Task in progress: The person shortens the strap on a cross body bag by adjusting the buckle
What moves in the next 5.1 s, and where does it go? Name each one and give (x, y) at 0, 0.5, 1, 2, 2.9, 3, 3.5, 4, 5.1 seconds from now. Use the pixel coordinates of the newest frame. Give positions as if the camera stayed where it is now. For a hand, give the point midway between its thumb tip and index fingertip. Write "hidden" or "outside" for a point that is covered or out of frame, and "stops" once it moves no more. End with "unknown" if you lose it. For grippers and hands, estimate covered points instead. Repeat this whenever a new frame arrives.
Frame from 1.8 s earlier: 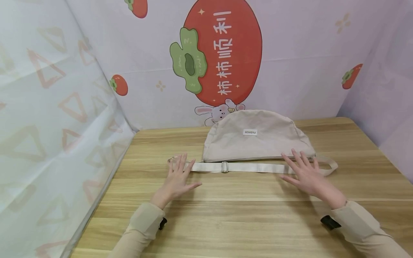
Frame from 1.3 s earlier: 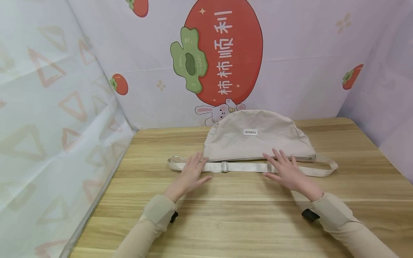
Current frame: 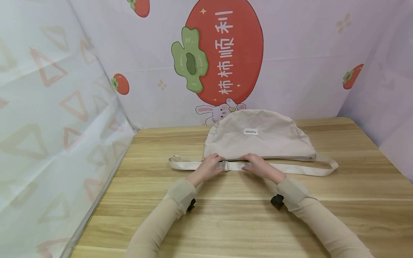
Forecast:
left hand: (225, 166) (226, 169) (227, 171) (228, 169) (231, 167) (230, 167) (231, 169) (233, 171) (233, 173)
right hand: (241, 164) (241, 167) (241, 167) (240, 167) (241, 172) (242, 172) (242, 174) (239, 175) (239, 178)

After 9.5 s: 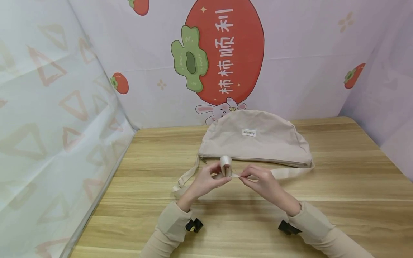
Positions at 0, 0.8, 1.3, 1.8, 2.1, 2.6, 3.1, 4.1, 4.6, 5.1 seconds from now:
left hand: (230, 174) (234, 175) (230, 181) (222, 183) (212, 184) (199, 185) (192, 186) (229, 174) (238, 172) (235, 171)

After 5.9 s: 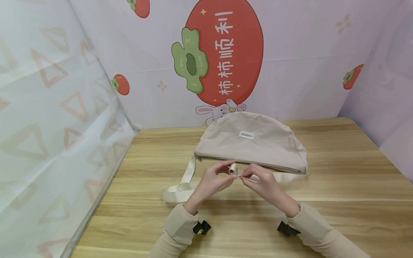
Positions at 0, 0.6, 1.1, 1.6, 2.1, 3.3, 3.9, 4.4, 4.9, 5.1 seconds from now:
beige crossbody bag with adjustable strap: (252, 143) (251, 144) (250, 144) (248, 146) (247, 146) stops
left hand: (236, 170) (235, 169) (233, 169) (236, 170) (231, 168) (237, 171) (235, 177) (228, 184) (220, 188) (216, 188)

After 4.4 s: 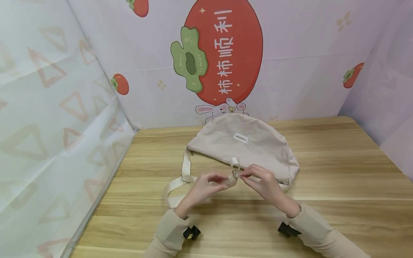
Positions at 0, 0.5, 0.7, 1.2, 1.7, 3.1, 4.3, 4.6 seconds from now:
left hand: (228, 184) (219, 187) (216, 188) (208, 188) (204, 187) (238, 173) stops
right hand: (241, 178) (244, 177) (243, 177) (244, 176) (245, 174) (243, 177) (251, 181) (250, 181)

